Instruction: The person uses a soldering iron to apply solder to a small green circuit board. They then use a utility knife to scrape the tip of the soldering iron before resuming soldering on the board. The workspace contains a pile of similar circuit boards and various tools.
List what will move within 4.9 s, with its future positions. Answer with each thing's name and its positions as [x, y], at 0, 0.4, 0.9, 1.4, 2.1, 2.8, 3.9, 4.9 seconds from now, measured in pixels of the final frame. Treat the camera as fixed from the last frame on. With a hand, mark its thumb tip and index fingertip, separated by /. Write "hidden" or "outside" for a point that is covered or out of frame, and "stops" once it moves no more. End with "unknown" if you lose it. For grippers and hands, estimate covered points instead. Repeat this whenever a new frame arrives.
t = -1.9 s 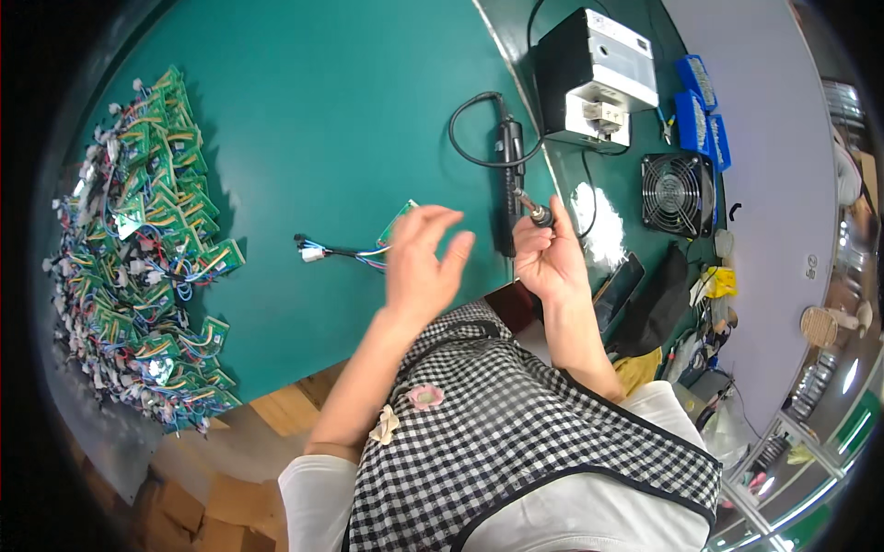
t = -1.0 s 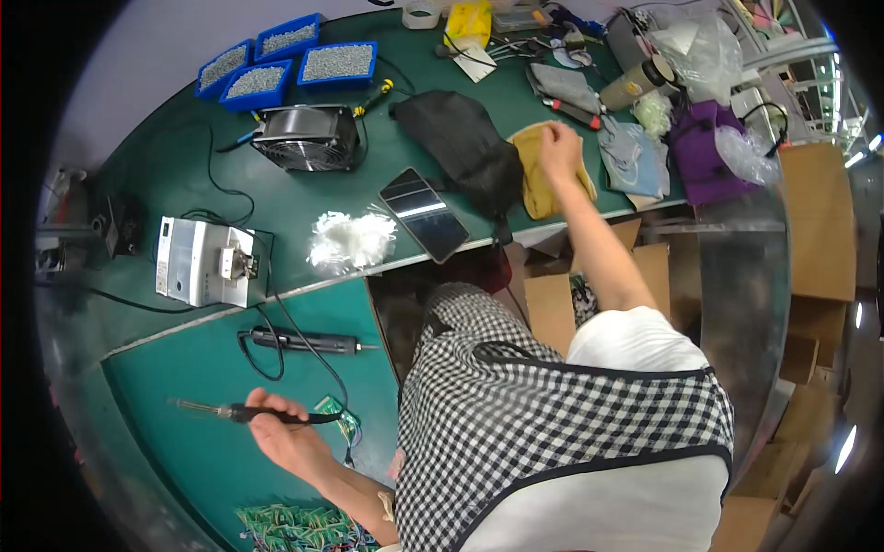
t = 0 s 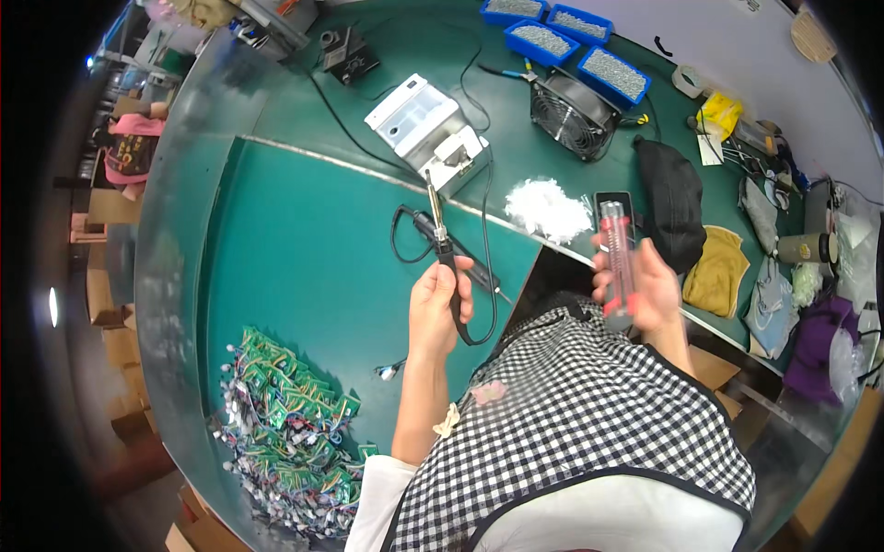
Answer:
soldering iron with black handle: [445, 248] [443, 278] [439, 285] [436, 299] [437, 303] [445, 307] [447, 311] [448, 316]
red and black utility knife: [617, 265] [540, 286] [525, 283] [506, 256] [510, 251] [519, 260] stops
left hand: [442, 263]/[464, 264] [437, 289]/[459, 289] [430, 296]/[455, 298] [427, 309]/[453, 310] [433, 312]/[455, 315] [440, 317]/[458, 321] [441, 321]/[461, 325] [442, 326]/[463, 329]
right hand: [648, 245]/[609, 234] [540, 310]/[525, 263] [526, 302]/[512, 253] [519, 279]/[497, 230] [525, 267]/[503, 225] [537, 281]/[515, 239] [531, 287]/[509, 244] [534, 286]/[510, 244]

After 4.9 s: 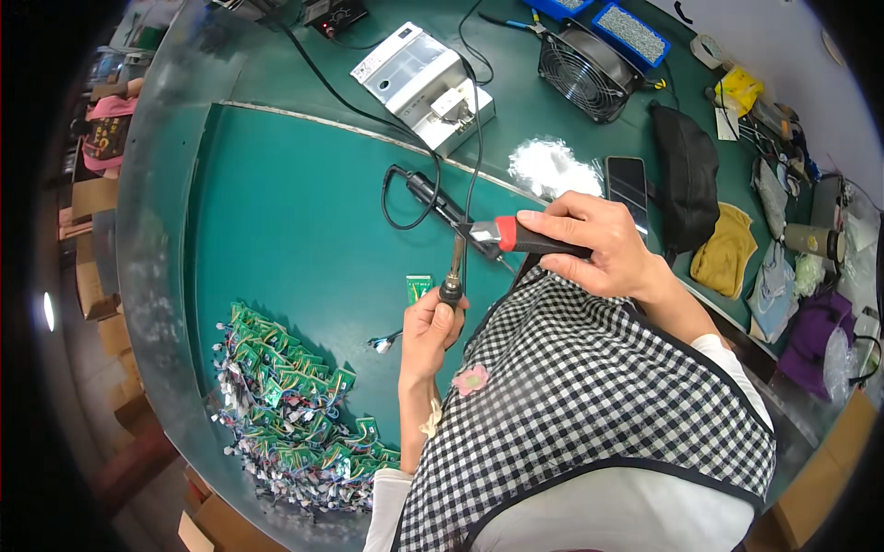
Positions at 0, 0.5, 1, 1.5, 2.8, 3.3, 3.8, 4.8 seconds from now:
red and black utility knife: [529, 237] [538, 232] [528, 228] [533, 230] [523, 236] [522, 235] [528, 207] [521, 230]
right hand: [550, 263]/[526, 216] [555, 256]/[532, 208] [550, 254]/[525, 210] [558, 240]/[529, 221] [543, 260]/[525, 215] [545, 259]/[526, 213] [547, 235]/[534, 195] [542, 250]/[526, 207]

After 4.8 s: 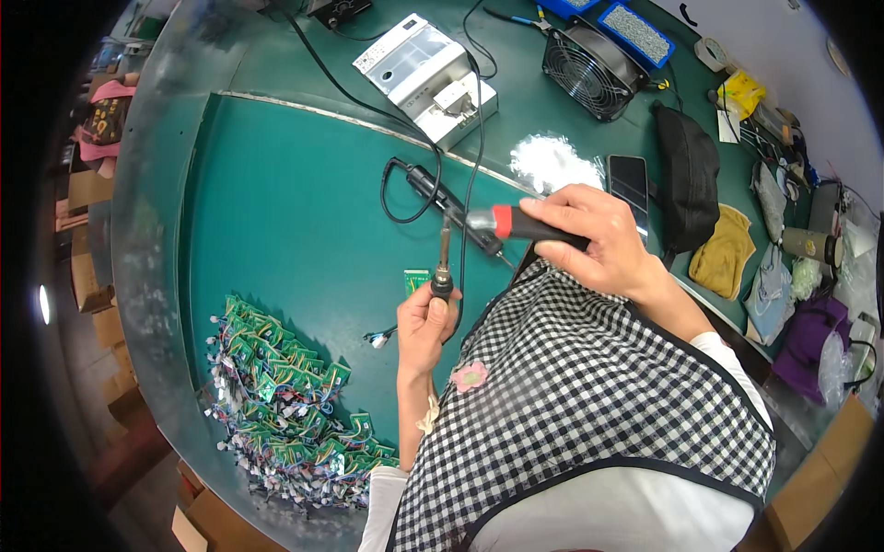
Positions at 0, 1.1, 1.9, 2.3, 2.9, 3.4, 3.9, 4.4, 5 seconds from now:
soldering iron with black handle: [442, 283] [446, 286] [444, 292] [446, 294] stops
red and black utility knife: [525, 225] [524, 225] [520, 237] [521, 237] [543, 212] [526, 241] [534, 236] [523, 240] [518, 241]
left hand: [443, 305]/[461, 297] [442, 301]/[459, 299] [439, 309]/[461, 302] [440, 313]/[461, 304] [437, 319]/[465, 318] [434, 314]/[464, 317] [437, 319]/[464, 319] [434, 315]/[456, 306] [437, 317]/[463, 313]
right hand: [546, 245]/[531, 202] [547, 245]/[528, 204] [545, 259]/[526, 217] [546, 258]/[528, 216] [557, 236]/[544, 194] [553, 261]/[533, 220] [556, 253]/[535, 213] [550, 261]/[529, 220] [544, 260]/[522, 219]

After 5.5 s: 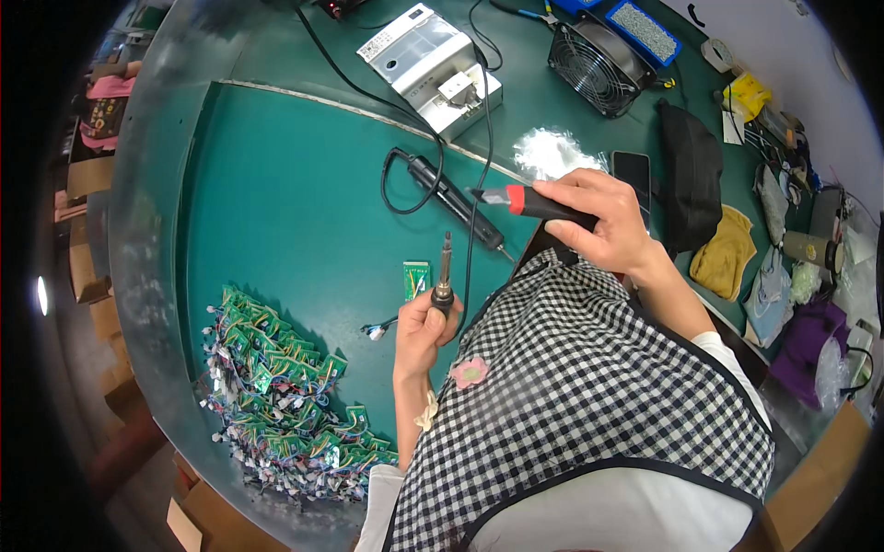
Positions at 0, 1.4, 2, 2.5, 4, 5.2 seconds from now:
red and black utility knife: [537, 204] [527, 212] [525, 236] [529, 211] [525, 233] [642, 167]
left hand: [433, 314]/[459, 308] [441, 318]/[459, 311] [441, 311]/[458, 302] [441, 322]/[457, 309] [439, 314]/[454, 308] [432, 300]/[443, 296]
right hand: [553, 232]/[540, 187] [550, 237]/[532, 196] [550, 256]/[529, 215] [552, 232]/[536, 193] [551, 251]/[530, 209] [629, 190]/[640, 157]

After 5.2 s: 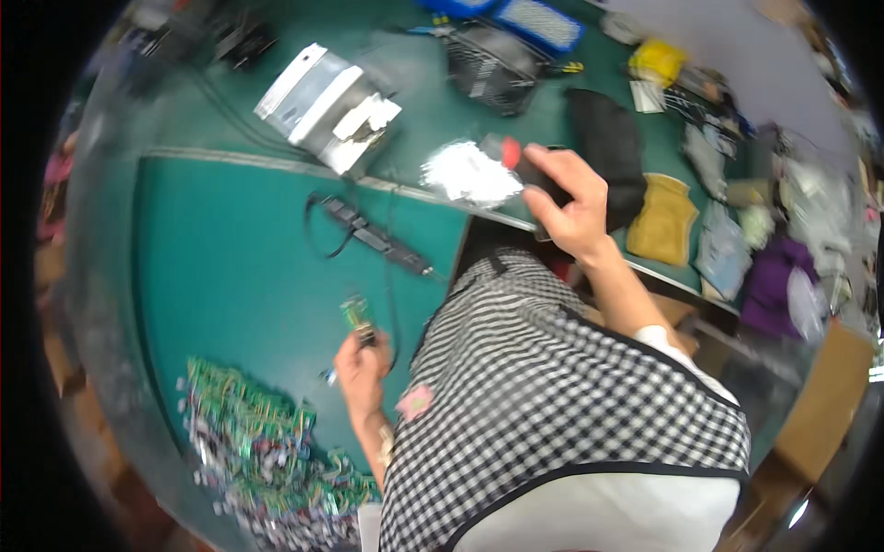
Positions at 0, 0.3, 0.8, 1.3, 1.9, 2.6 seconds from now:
soldering iron with black handle: [365, 334] [318, 312] [307, 282] [355, 291] [405, 231] [372, 252]
red and black utility knife: [532, 170] [678, 185] [688, 211] [688, 211] [688, 211] hidden
left hand: [366, 342]/[377, 335] [331, 326]/[337, 304] [320, 287]/[316, 254] [367, 300]/[362, 267] [373, 309]/[362, 307] [367, 303]/[364, 306]
right hand: [534, 192]/[538, 155] [668, 185]/[683, 181] [414, 310]/[389, 274] [395, 270]/[379, 276] [413, 227]/[404, 204] [361, 243]/[373, 229]

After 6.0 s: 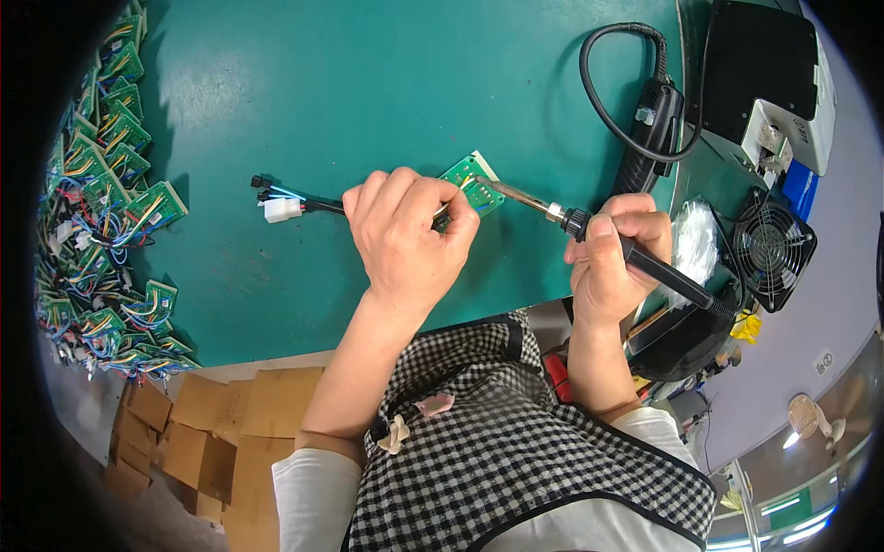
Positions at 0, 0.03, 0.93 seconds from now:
right hand: [595, 216]/[614, 231] [595, 216]/[614, 231] [607, 230]/[628, 238]

